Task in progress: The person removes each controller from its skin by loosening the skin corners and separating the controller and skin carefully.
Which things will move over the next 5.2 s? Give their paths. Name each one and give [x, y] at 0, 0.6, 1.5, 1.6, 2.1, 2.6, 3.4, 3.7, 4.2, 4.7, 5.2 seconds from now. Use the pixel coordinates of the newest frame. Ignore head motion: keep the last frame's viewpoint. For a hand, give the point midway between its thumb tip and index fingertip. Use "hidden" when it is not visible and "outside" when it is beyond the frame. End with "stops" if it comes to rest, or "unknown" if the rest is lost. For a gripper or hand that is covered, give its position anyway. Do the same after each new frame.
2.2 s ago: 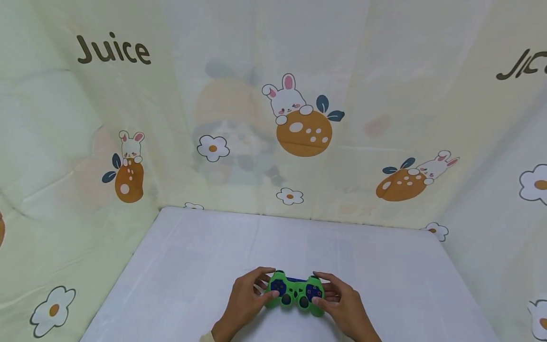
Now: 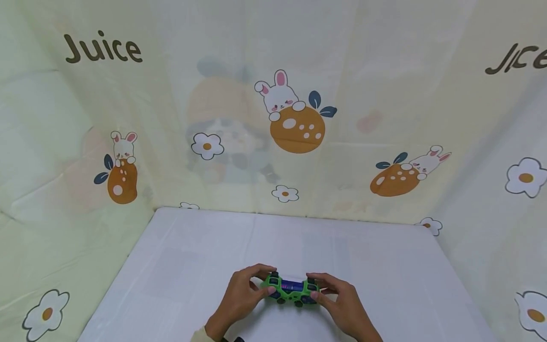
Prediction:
left hand: [285, 275] [285, 280] [287, 289] [287, 289] [288, 287] [292, 291] [294, 291] [294, 288] [294, 289] [294, 287] [295, 285]
right hand: [315, 280] [315, 285] [313, 294] [313, 294] [311, 289] [310, 290] [305, 293] [308, 293] [312, 293] [313, 298] [319, 299]

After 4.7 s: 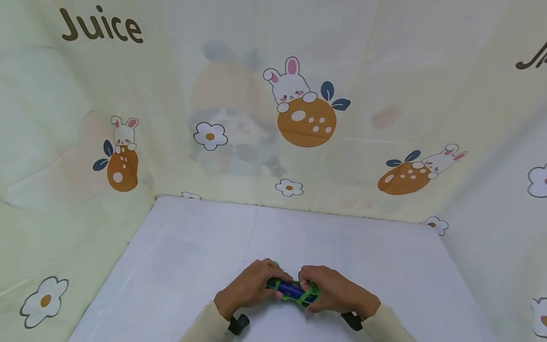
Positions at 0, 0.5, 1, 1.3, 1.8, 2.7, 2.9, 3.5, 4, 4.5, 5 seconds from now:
left hand: [296, 284] [297, 282] [298, 282] [299, 284] [303, 280] [296, 283] [293, 283] [290, 282] [284, 283] [280, 296] [280, 297]
right hand: [315, 296] [321, 297] [326, 298] [318, 289] [309, 289] [310, 289] [309, 290] [308, 292] [305, 288] stops

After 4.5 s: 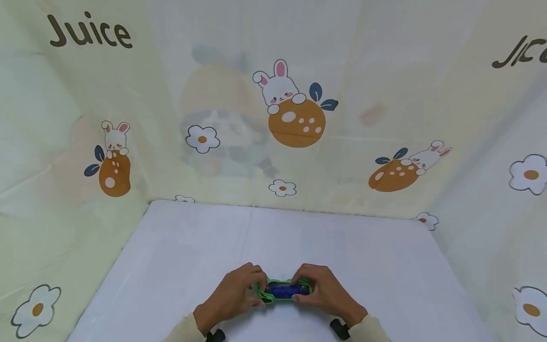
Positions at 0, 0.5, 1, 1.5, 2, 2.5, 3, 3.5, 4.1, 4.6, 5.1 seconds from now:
blue game controller: [286, 291] [287, 289] [285, 287] [285, 286] [285, 287] [283, 286] [284, 285] [283, 278] stops
left hand: [275, 295] [275, 295] [276, 292] [279, 291] [279, 292] [268, 292] [268, 290] [268, 277] [269, 274] [270, 276] [268, 279]
right hand: [300, 286] [300, 285] [298, 282] [298, 282] [298, 283] [298, 281] [308, 285] [311, 272] [311, 272] [312, 274] [314, 276]

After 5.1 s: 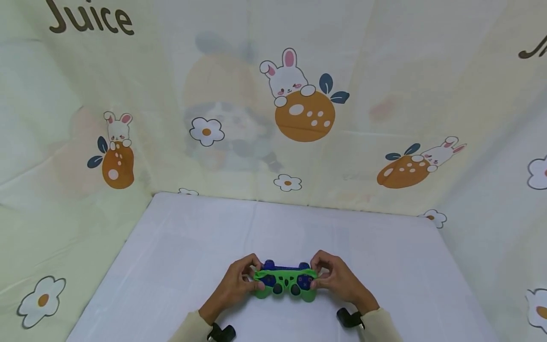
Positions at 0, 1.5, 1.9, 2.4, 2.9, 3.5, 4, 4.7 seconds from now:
green silicone controller skin: [285, 282] [289, 282] [288, 284] [291, 284] [291, 286] [292, 290] [290, 294] [290, 296]
left hand: [272, 275] [301, 266] [302, 267] [306, 275] [304, 273] [306, 281] [303, 279] [304, 286]
right hand: [319, 273] [310, 270] [310, 272] [310, 267] [306, 276] [308, 289] [309, 294] [307, 294]

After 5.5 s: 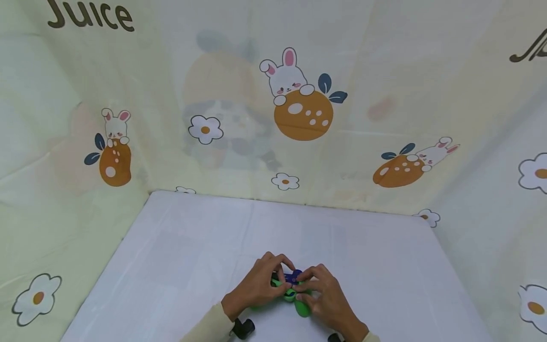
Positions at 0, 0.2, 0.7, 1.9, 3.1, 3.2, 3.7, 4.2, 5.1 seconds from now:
blue game controller: [285, 282] [286, 282] [286, 281] [285, 283] [282, 282] [281, 282] [277, 282] stops
green silicone controller skin: [286, 293] [286, 293] [287, 292] [285, 292] [282, 290] [281, 289] [276, 288] stops
left hand: [301, 274] [301, 274] [301, 275] [299, 276] [286, 271] [282, 271] [277, 273] [278, 273] [284, 277]
right hand: [303, 289] [303, 289] [303, 288] [303, 283] [301, 286] [297, 285] [281, 281] [281, 280] [284, 276]

